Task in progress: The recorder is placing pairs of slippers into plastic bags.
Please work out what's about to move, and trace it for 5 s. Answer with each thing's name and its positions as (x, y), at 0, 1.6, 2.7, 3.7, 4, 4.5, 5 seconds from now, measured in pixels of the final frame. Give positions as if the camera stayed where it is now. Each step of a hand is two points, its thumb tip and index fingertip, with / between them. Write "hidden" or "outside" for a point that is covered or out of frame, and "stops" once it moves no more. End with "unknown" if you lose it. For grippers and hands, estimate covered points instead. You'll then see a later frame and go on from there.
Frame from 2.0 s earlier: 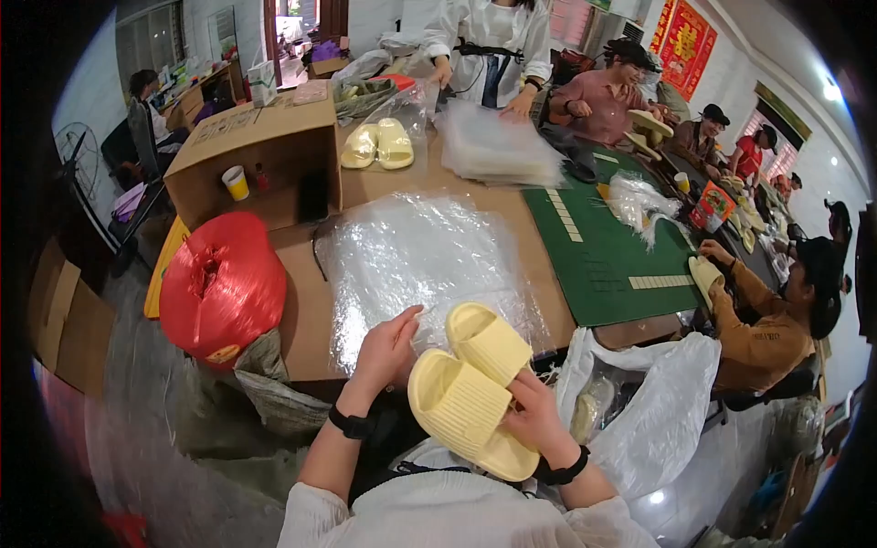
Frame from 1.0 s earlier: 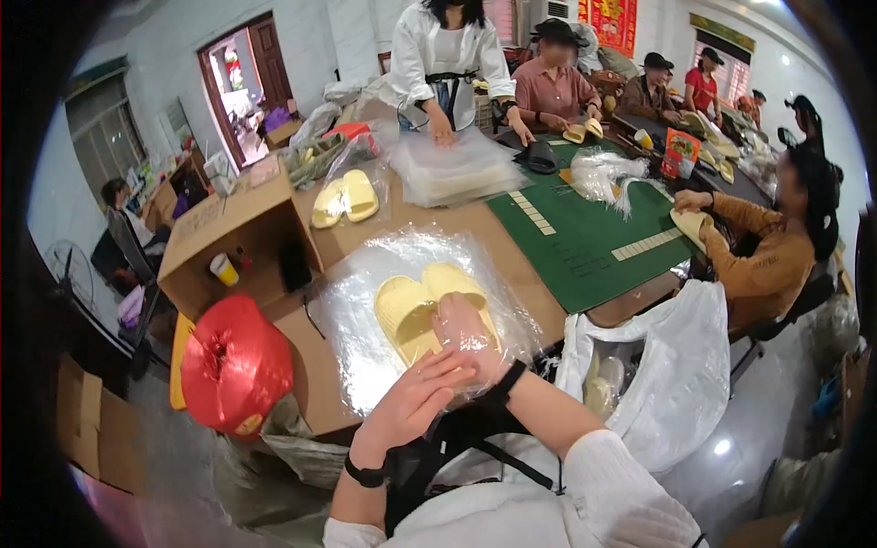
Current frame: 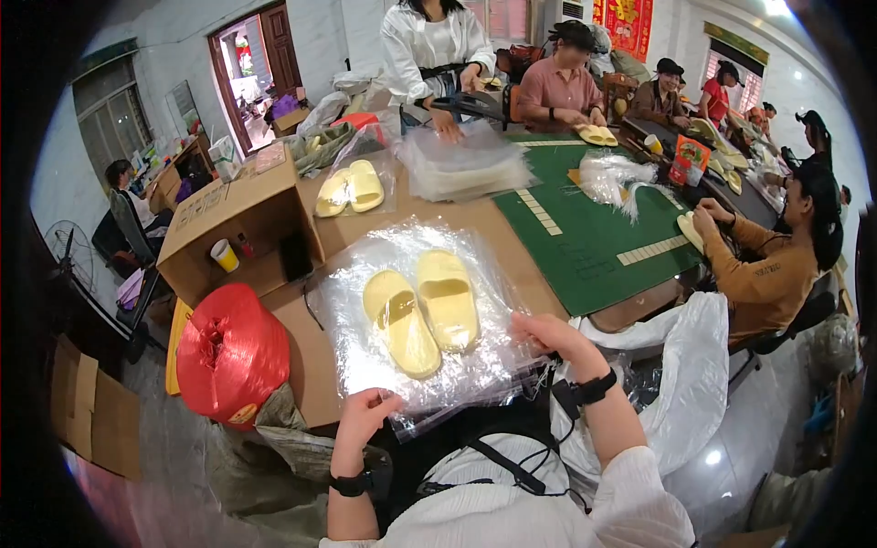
pair of yellow slippers: (423, 311) (423, 311) (453, 338) (580, 272) (589, 270) (620, 303) (671, 331)
clear plastic bag: (428, 318) (427, 307) (456, 339) (590, 278) (596, 273) (628, 303) (678, 326)
left hand: (398, 398)/(396, 404) (394, 386)/(391, 385) (503, 439)/(502, 431) (540, 361)/(547, 357) (509, 341)/(496, 312) (364, 346)/(350, 321) (563, 449)/(586, 383)
right hand: (515, 320)/(516, 336) (468, 373)/(470, 335) (501, 346)/(498, 325) (659, 313)/(647, 287) (671, 315)/(656, 288) (681, 323)/(679, 296) (711, 336)/(708, 299)

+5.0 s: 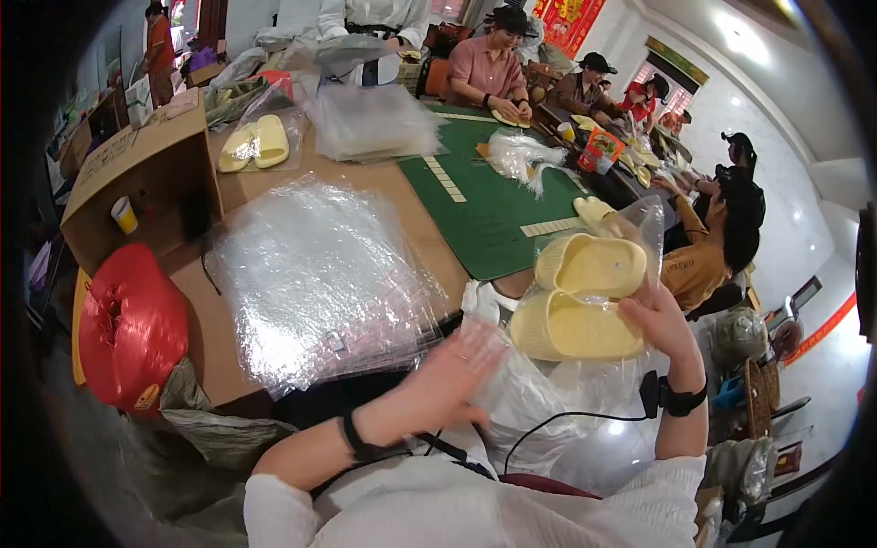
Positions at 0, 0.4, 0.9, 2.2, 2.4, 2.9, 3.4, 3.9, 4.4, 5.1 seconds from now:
pair of yellow slippers: (582, 297) (572, 304) (608, 342) (589, 332) stops
clear plastic bag: (586, 295) (572, 294) (605, 342) (589, 332) stops
pair of yellow slippers: (596, 214) (596, 214) (596, 214) (520, 216) (514, 222) (491, 248) (567, 227) (486, 245) (462, 232) (308, 290)
left hand: (480, 414)/(498, 346) (519, 431)/(543, 414) (532, 419)/(546, 409) (476, 409)/(489, 368) (418, 390)/(419, 353) (374, 373)/(372, 344) (400, 384)/(400, 354) (329, 362)/(310, 323) (335, 371)/(320, 338) (329, 365)/(321, 336)
right hand: (624, 303)/(619, 270) (606, 316)/(606, 280) (616, 356)/(614, 350) (517, 248)/(524, 247) (535, 243)/(548, 241) (494, 297)/(518, 281) outside (493, 230)/(517, 228) (467, 223)/(475, 227) (305, 287)/(318, 282)

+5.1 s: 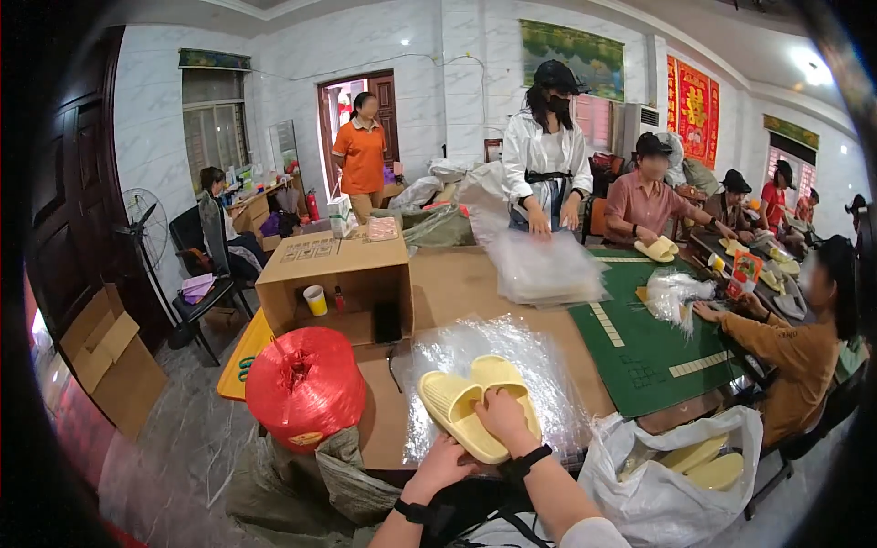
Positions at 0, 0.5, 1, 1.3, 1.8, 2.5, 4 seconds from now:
pair of yellow slippers: (477, 406) (500, 400) (501, 400) (501, 397) (569, 407) (602, 435) (535, 460)
left hand: (478, 467)/(479, 443) (477, 467)/(476, 445) (479, 468)/(476, 448) (478, 467)/(476, 447) (476, 461)/(472, 445) (476, 455)/(476, 435) (507, 450)/(509, 446)
right hand: (476, 403)/(488, 400) (496, 398)/(512, 398) (495, 398)/(513, 395) (497, 396)/(512, 398) (575, 405)/(583, 418) (604, 442)/(601, 435) (533, 463)/(548, 466)

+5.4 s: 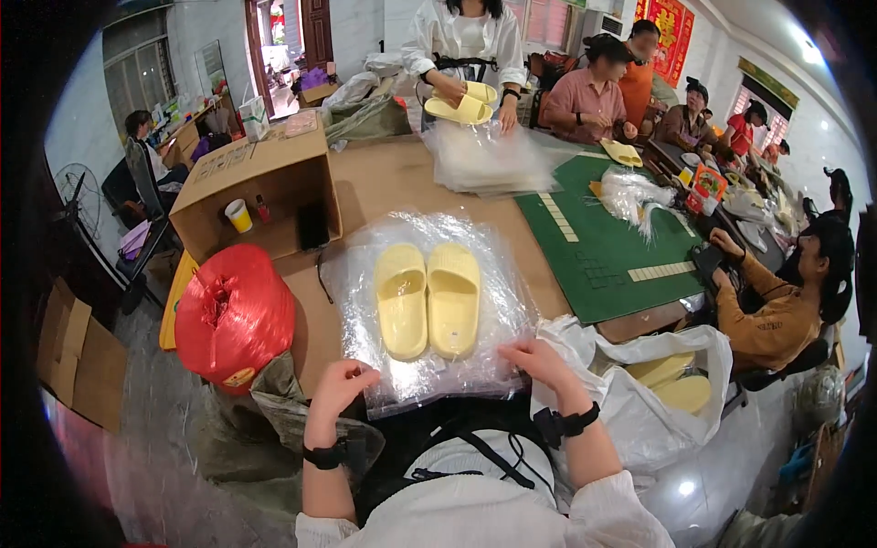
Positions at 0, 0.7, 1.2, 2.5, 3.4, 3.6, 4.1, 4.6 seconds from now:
pair of yellow slippers: (428, 300) (439, 290) (445, 291) (709, 352) (658, 390) (673, 384) (677, 377) (680, 375)
clear plastic bag: (432, 312) (432, 294) (437, 302) (711, 361) (659, 390) (674, 384) (679, 377) (680, 375)
left hand: (376, 374)/(372, 379) (370, 350)/(373, 347) (401, 358)/(400, 352) (590, 434)/(610, 398) (577, 467)/(597, 467) (577, 465)/(597, 463) (591, 472)/(612, 461) (577, 466)/(605, 448)
right hand: (508, 347)/(509, 356) (531, 315)/(526, 316) (500, 360)/(496, 355) (760, 370)/(750, 357) (681, 379)/(706, 355) (702, 352)/(726, 337) (654, 421)/(635, 384) (632, 375)/(625, 354)

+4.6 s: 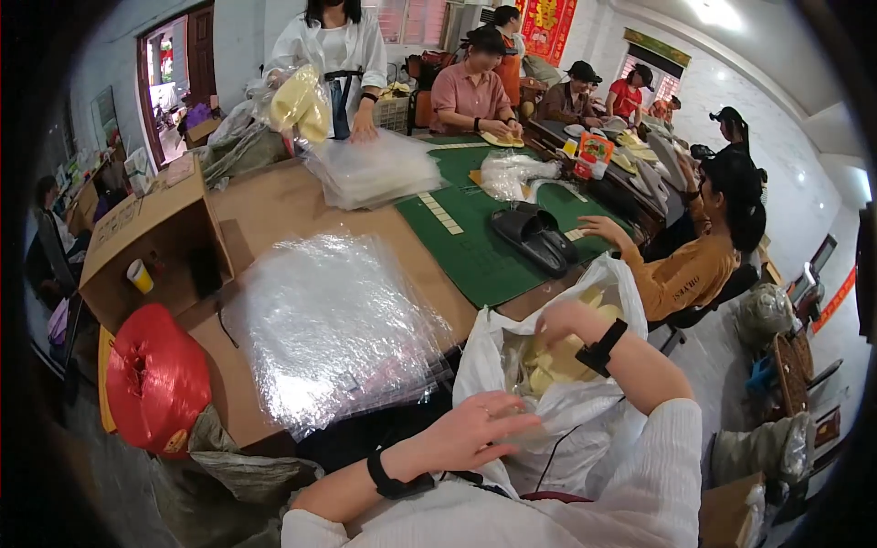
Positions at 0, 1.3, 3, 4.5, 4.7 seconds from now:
pair of black slippers: (533, 237) (439, 267) (374, 310) (373, 273) (449, 295)
left hand: (514, 450)/(536, 427) (365, 408)/(342, 375) (360, 402)/(346, 368) (354, 410)/(340, 387) (343, 397)/(335, 380)
right hand: (551, 347)/(538, 329) (410, 321)/(419, 306) (195, 254)/(189, 251) (374, 267)/(387, 267) (438, 287)/(433, 277)

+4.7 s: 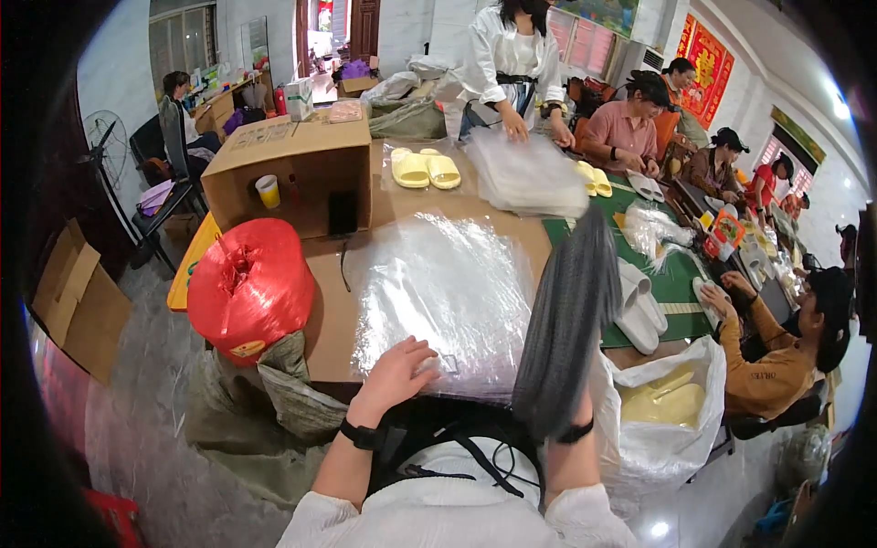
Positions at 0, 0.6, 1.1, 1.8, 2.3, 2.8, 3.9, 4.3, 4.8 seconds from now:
pair of black slippers: (569, 322) (528, 394) (495, 387) (475, 355) (470, 325) (458, 299) stops
clear plastic bag: (441, 301) (453, 297) (477, 290) (470, 286) (479, 300) (500, 298) (461, 310) (466, 303) (457, 305)
left hand: (435, 376)/(434, 357) (444, 322)/(444, 319) (467, 324)/(478, 311) (465, 355)/(483, 337) (486, 391)/(508, 374) (454, 405)/(472, 380) (386, 358)/(391, 356) (385, 352)/(389, 346) (393, 364)/(393, 361)
right hand: (566, 311)/(564, 300) (536, 409)/(545, 381) (502, 409)/(520, 405) (474, 377)/(490, 374) (465, 357)/(474, 351) (449, 318)/(469, 296) (543, 352)/(540, 355) (553, 344)/(551, 345) (490, 367)/(489, 345)

